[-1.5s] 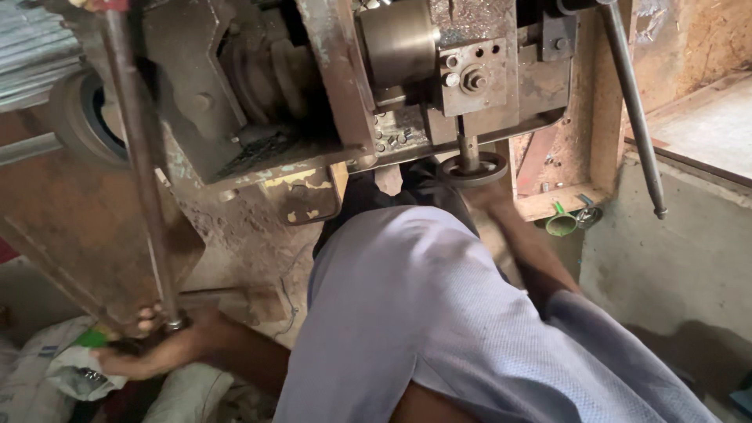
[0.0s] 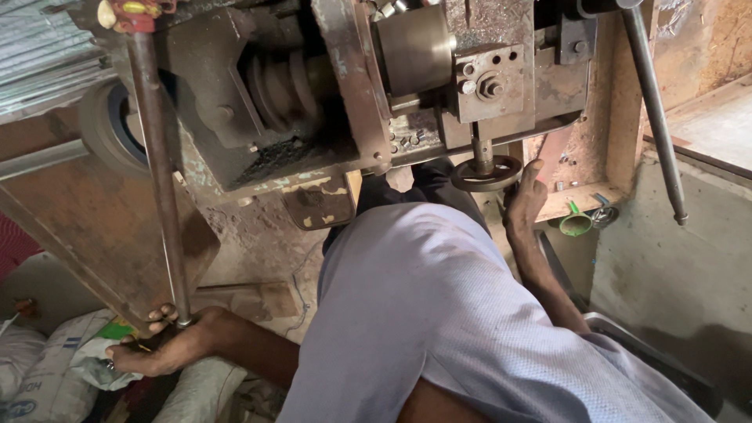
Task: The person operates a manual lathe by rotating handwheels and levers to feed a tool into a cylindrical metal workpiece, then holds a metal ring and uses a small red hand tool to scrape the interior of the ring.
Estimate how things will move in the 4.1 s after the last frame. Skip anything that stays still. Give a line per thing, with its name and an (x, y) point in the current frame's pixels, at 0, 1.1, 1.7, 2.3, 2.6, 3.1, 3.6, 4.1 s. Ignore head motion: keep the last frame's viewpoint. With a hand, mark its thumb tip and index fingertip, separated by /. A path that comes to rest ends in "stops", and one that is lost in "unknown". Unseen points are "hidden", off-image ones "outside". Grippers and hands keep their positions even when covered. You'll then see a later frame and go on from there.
left hand: (131, 362)/(115, 340) (117, 360)/(133, 335) (114, 363)/(130, 335) (149, 332)/(117, 349) (114, 370)/(123, 336) (122, 352)/(101, 342) (117, 358)/(142, 335) (129, 357)/(134, 330)
right hand: (540, 161)/(512, 193) (477, 182)/(476, 168) (475, 186)/(468, 188) (536, 164)/(505, 192) (537, 160)/(506, 188) (493, 181)/(494, 169) (471, 178)/(468, 166) (500, 170)/(492, 163)

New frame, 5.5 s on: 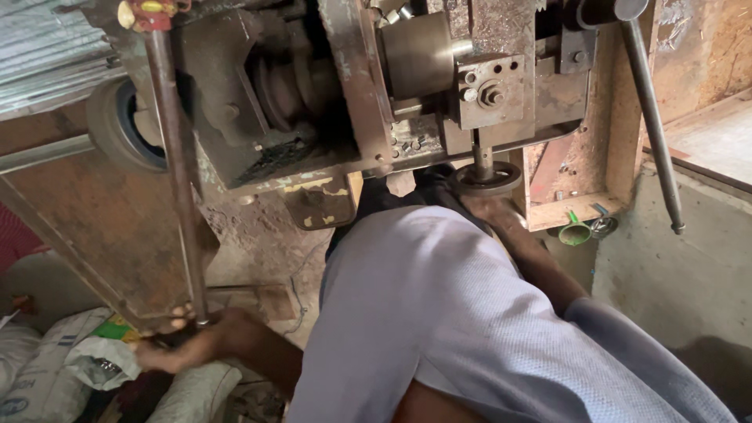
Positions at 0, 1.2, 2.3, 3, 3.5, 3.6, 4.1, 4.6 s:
long metal lathe lever: (180, 176) (172, 179) (165, 174) (179, 177) (170, 175) stops
left hand: (159, 345)/(151, 327) (116, 357)/(150, 337) (115, 359)/(138, 330) (146, 352)/(165, 329) (111, 360)/(145, 336) stops
right hand: (456, 191)/(449, 178) (535, 170)/(504, 200) (485, 172)/(486, 168) (455, 185)/(459, 170) (487, 188)/(482, 177) (465, 196)/(463, 184) (530, 171)/(501, 196) (538, 166)/(509, 196)

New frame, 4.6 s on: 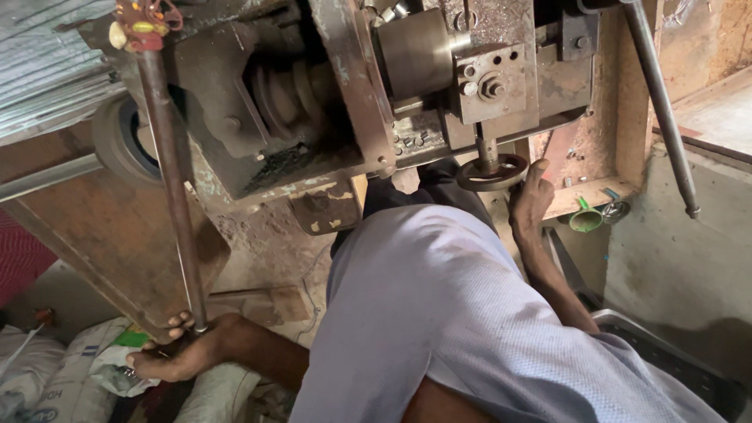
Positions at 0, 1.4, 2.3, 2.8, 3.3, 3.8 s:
left hand: (129, 367)/(157, 343) (122, 363)/(155, 341) (126, 363)/(149, 342) (125, 367)/(158, 342) (132, 364)/(157, 340) (187, 325)/(163, 342)
right hand: (544, 160)/(515, 190) (492, 196)/(483, 196) (543, 162)/(513, 190) (544, 157)/(516, 189) (480, 177)/(485, 170) (490, 178)/(486, 170)

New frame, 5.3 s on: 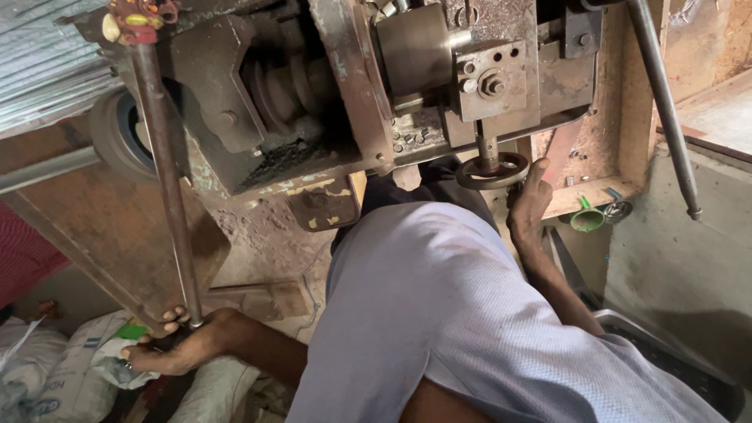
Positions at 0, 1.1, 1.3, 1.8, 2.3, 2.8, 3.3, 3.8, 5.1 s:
left hand: (132, 365)/(153, 334) (154, 347)/(123, 340) (170, 329)/(144, 345) (117, 359)/(147, 338) (125, 356)/(157, 337) (134, 360)/(155, 335) (127, 358)/(157, 337) (129, 360)/(146, 334) (165, 338)/(141, 345)
right hand: (546, 160)/(511, 188) (501, 186)/(492, 187) (470, 185)/(467, 179) (494, 185)/(488, 187) (525, 166)/(501, 171) (546, 161)/(516, 193) (552, 154)/(519, 185) (498, 174)/(501, 170) (526, 169)/(501, 172)

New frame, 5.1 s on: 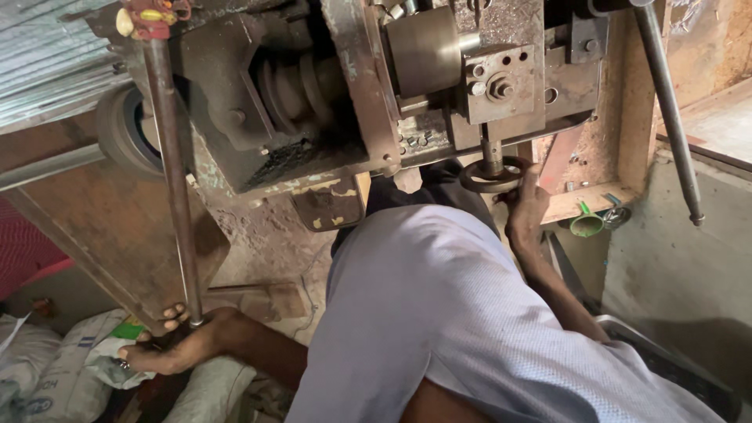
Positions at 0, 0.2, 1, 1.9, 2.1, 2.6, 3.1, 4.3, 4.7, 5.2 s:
left hand: (166, 334)/(142, 341) (136, 357)/(131, 335) (134, 349)/(125, 338) (124, 358)/(146, 329) (120, 357)/(139, 332) (120, 359)/(152, 336) (119, 357)/(154, 336) (123, 359)/(153, 334) (125, 359)/(153, 337) (127, 364)/(157, 335)
right hand: (529, 170)/(504, 172) (545, 165)/(514, 182) (493, 174)/(488, 186) (468, 191)/(470, 186) (509, 174)/(502, 169) (538, 165)/(508, 161) (549, 159)/(518, 186) (480, 198)/(477, 199) (482, 186)/(478, 193) (550, 163)/(517, 166)

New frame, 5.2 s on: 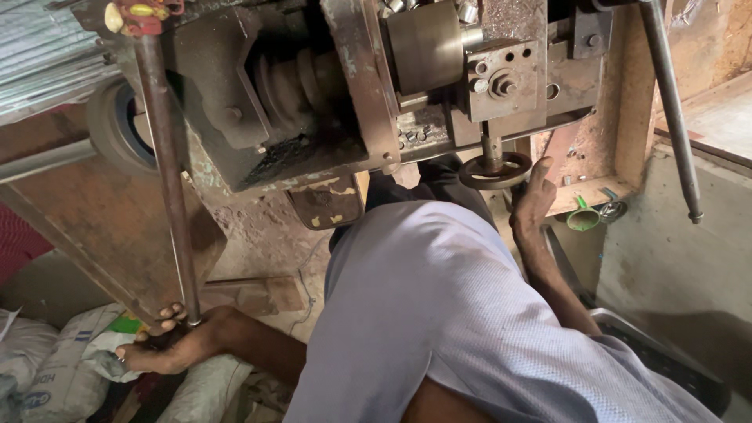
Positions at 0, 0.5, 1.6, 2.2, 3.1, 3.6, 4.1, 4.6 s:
left hand: (121, 362)/(152, 333) (116, 357)/(148, 333) (114, 357)/(145, 329) (115, 354)/(144, 330) (117, 346)/(148, 326) (171, 314)/(139, 333) (124, 354)/(145, 325) (121, 353)/(140, 328)
right hand: (549, 158)/(515, 161) (525, 162)/(508, 191) (485, 186)/(483, 191) (537, 160)/(507, 160) (473, 180)/(477, 172) (472, 179)/(475, 173) (503, 181)/(497, 178) (532, 160)/(506, 160)

